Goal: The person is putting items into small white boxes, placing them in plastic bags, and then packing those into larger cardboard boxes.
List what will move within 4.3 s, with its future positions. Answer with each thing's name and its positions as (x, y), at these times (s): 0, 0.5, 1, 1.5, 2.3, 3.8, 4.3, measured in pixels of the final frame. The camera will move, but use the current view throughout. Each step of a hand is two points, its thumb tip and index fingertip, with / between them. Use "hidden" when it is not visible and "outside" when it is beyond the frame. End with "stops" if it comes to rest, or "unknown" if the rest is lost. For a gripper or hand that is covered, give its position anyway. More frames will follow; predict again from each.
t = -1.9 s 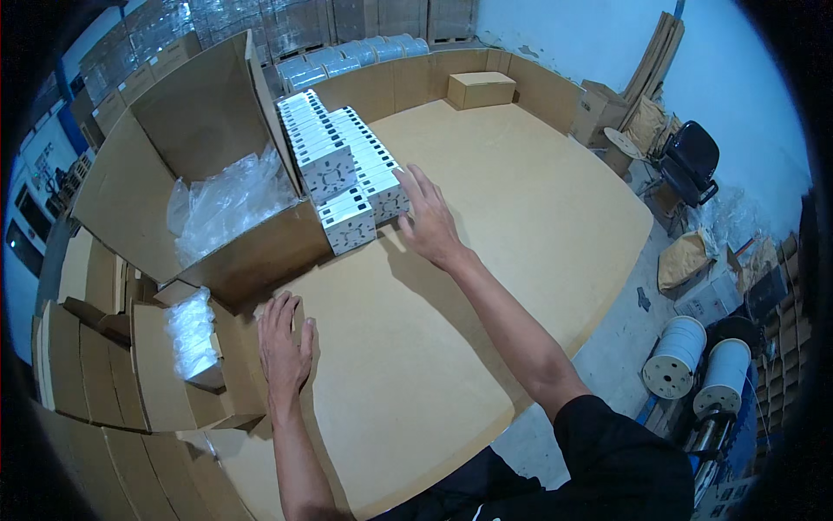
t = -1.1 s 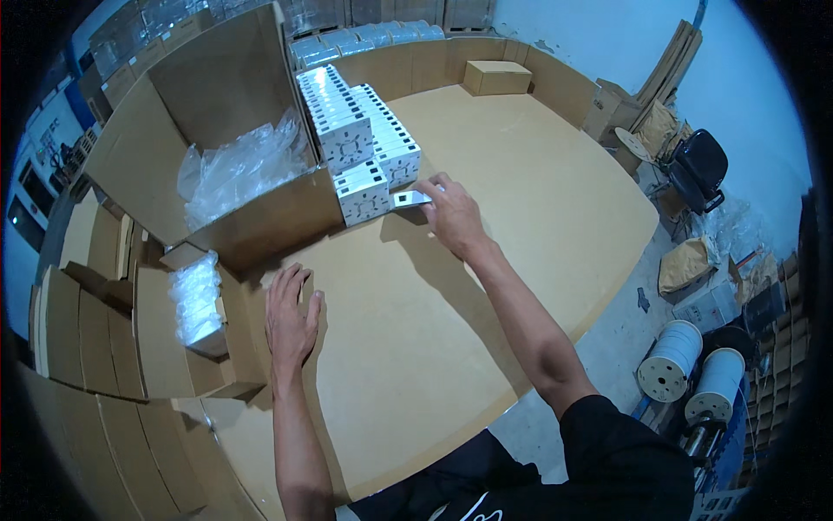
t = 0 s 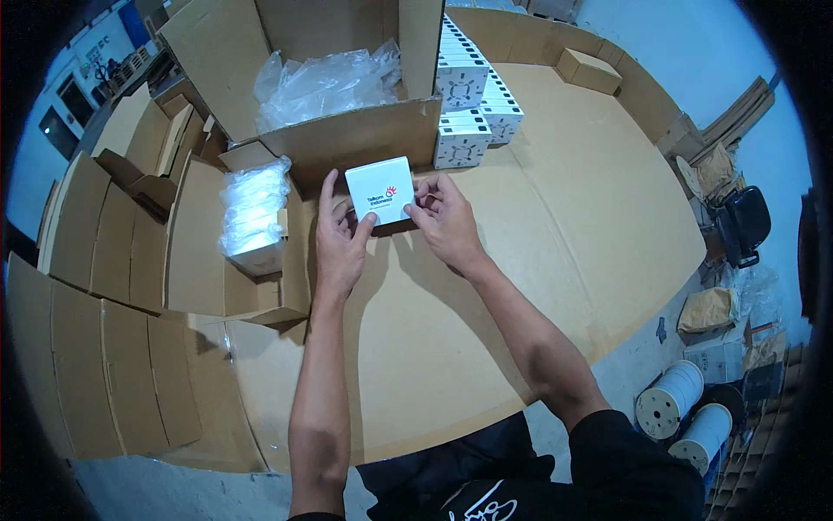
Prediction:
clear plastic bag: hidden hidden hidden hidden (296, 63) (308, 86) outside
left hand: (374, 215)/(342, 174) (368, 224)/(358, 198) (344, 141)/(343, 136) (332, 97)/(330, 61) (293, 42)/(294, 46) (327, 82)/(321, 80) outside
right hand: (409, 210)/(419, 197) (417, 214)/(423, 189) (447, 205)/(440, 187) (440, 208)/(433, 193) (438, 208)/(432, 196) stops

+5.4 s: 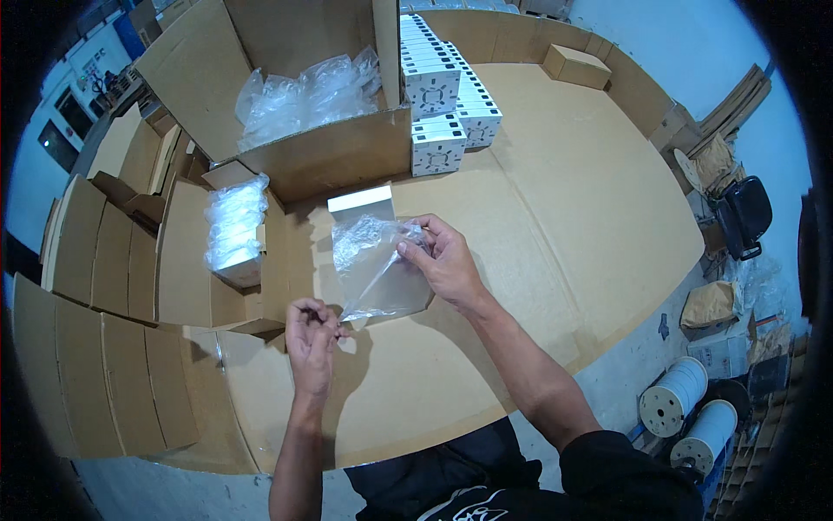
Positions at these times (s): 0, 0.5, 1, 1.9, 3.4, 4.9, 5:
clear plastic bag: (380, 270) (380, 288) (381, 284) (378, 277) (370, 263) (368, 254) (367, 254)
left hand: (342, 321)/(331, 302) (386, 299)/(364, 271) (387, 294)/(362, 268) (380, 289)/(350, 263) (383, 292)/(358, 267) (363, 270)/(361, 263) (361, 271)/(359, 263)
right hand: (399, 243)/(399, 231) (414, 234)/(411, 227) (400, 274)/(407, 265) (399, 259)/(400, 244) (420, 187)/(404, 180) (409, 203)/(403, 183) (405, 213)/(404, 213)

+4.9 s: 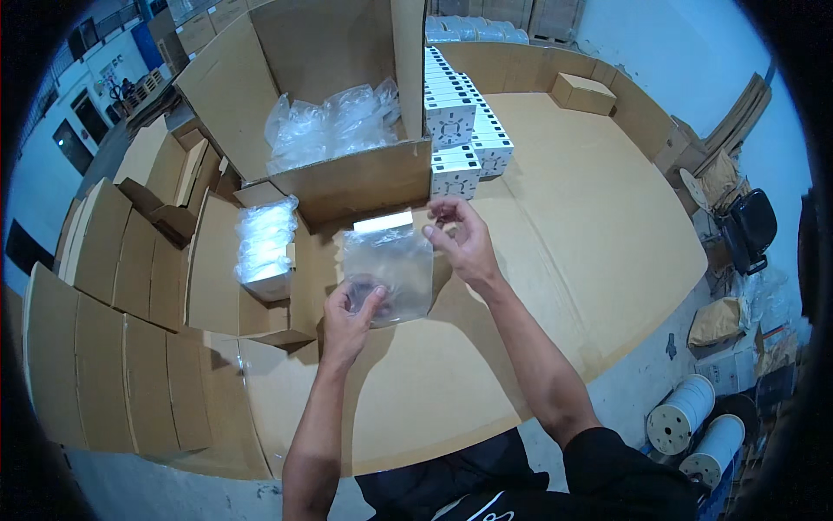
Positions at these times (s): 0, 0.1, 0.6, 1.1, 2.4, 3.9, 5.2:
small white box with logo: (384, 228) (384, 228) (384, 228) (384, 228) (384, 228) (384, 228) (413, 189)
clear plastic bag: (387, 275) (387, 275) (389, 300) (381, 288) (393, 295) (394, 294) (388, 282)
left hand: (382, 290)/(380, 284) (381, 291)/(378, 284) (347, 272)/(362, 282) (382, 291)/(362, 275) (395, 298)/(377, 286) (402, 313)/(383, 285) (392, 309)/(373, 281)
right hand: (427, 228)/(421, 209) (422, 237)/(421, 237) (419, 250)/(416, 259) (414, 255)/(412, 264) (411, 275)/(411, 266) (387, 275)/(387, 271) (433, 207)/(443, 197)

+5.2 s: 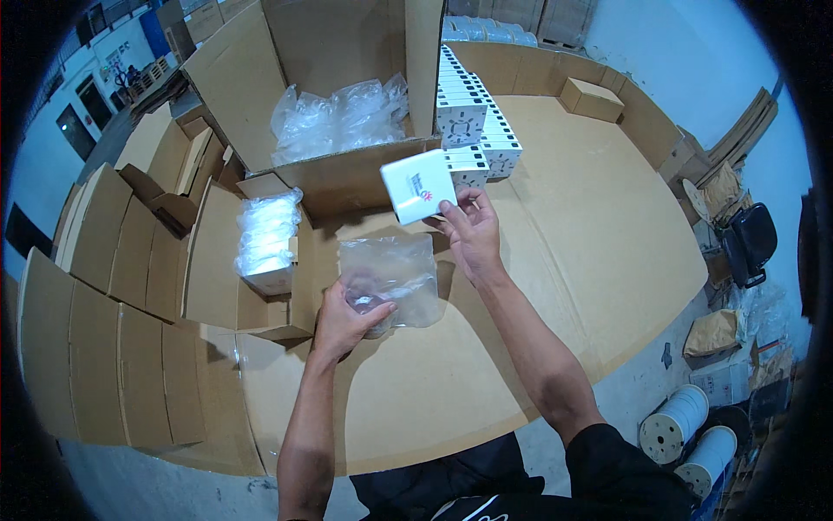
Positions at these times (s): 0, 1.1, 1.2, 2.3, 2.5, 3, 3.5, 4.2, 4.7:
small white box with logo: (419, 186) (401, 241) (400, 247) (391, 268) (388, 260) (391, 261) (394, 267) (394, 264) (402, 263)
clear plastic bag: (391, 280) (395, 289) (396, 291) (391, 264) (388, 256) (391, 253) (392, 262) (390, 260) (401, 260)
left hand: (394, 307)/(375, 278) (396, 307)/(380, 276) (397, 307)/(381, 276) (345, 239)/(363, 231) (345, 235)/(363, 223) (352, 240)/(357, 218) (366, 255)/(368, 251) (363, 246)/(347, 242) (394, 262)/(389, 243)
right hand: (440, 205)/(450, 196) (427, 229)/(437, 218) (425, 231)/(434, 220) (424, 225)/(420, 221) (431, 223)/(426, 218) (405, 250)/(406, 221) (411, 250)/(408, 248) (406, 264)/(397, 246) (412, 262)/(408, 244)

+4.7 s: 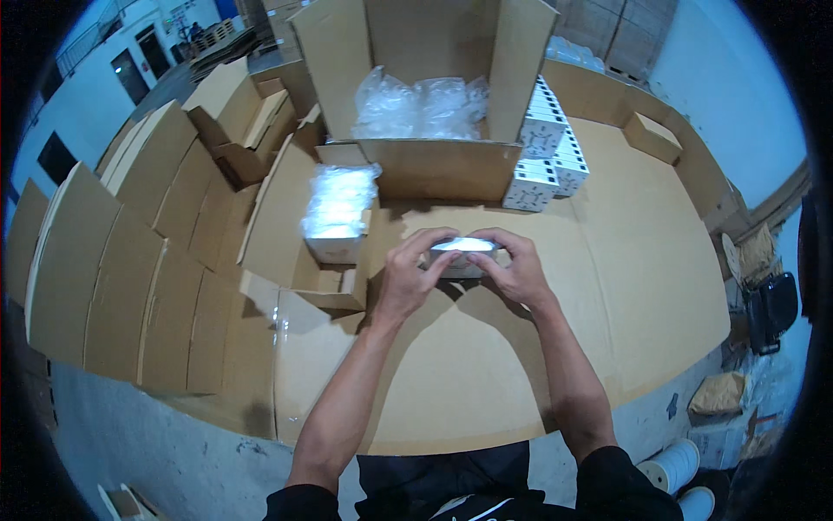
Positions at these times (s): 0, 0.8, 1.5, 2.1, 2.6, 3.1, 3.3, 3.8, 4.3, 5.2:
small white box with logo: (462, 257) (402, 213) (326, 247) (329, 258) stops
clear plastic bag: (462, 254) (402, 210) (324, 243) (328, 254) stops
small white box with logo: (570, 181) (570, 181) (570, 181) (570, 181) (570, 181) (570, 181) (570, 181) (567, 201) (500, 241) (450, 223)
left hand: (454, 255)/(453, 236) (423, 385)/(404, 339) (414, 397)/(392, 352) unknown
right hand: (471, 258)/(470, 241) (436, 229)/(435, 208) (350, 245)/(344, 225) (343, 259)/(346, 245) (469, 248)/(468, 229) (562, 197)/(575, 159) (556, 199)/(570, 159) (570, 215)/(571, 194) (508, 242)/(507, 222) (470, 240)/(480, 217)

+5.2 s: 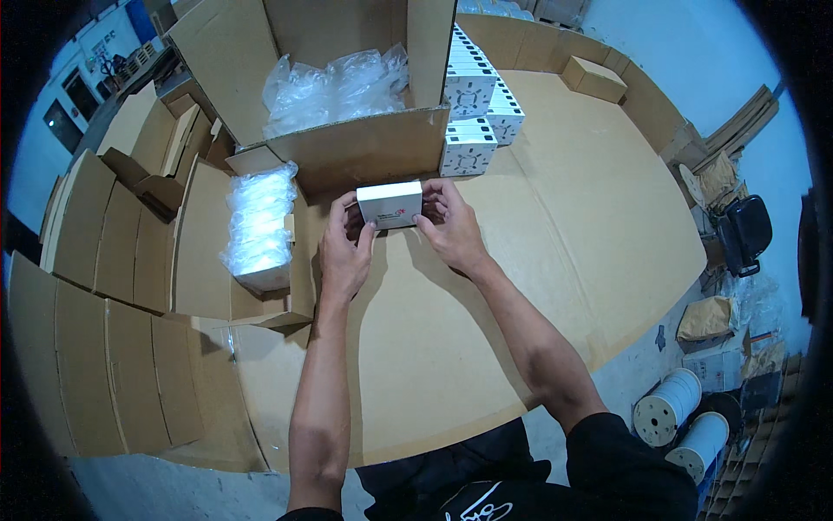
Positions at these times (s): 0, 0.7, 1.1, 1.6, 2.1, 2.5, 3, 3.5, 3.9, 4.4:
clear plastic bag: hidden hidden (361, 82) (344, 34) outside (405, 236) (395, 262) (412, 276) (403, 272) (411, 264)
left hand: (372, 224)/(358, 195) (336, 69)/(337, 61) (350, 90)/(351, 73) (330, 33)/(330, 32) (287, 3)/(302, 9) (365, 234)/(372, 232) (361, 241)/(366, 248) (371, 247)/(375, 264) (366, 241)/(373, 255) (338, 241)/(342, 235)
right hand: (416, 218)/(422, 191) (446, 222)/(437, 195) (438, 223)/(432, 202) (435, 222)/(427, 203) (444, 219)/(440, 202) (445, 239)/(440, 221) (423, 277)/(421, 242) (443, 240)/(435, 243) (437, 240)/(438, 255) (460, 231)/(454, 248)

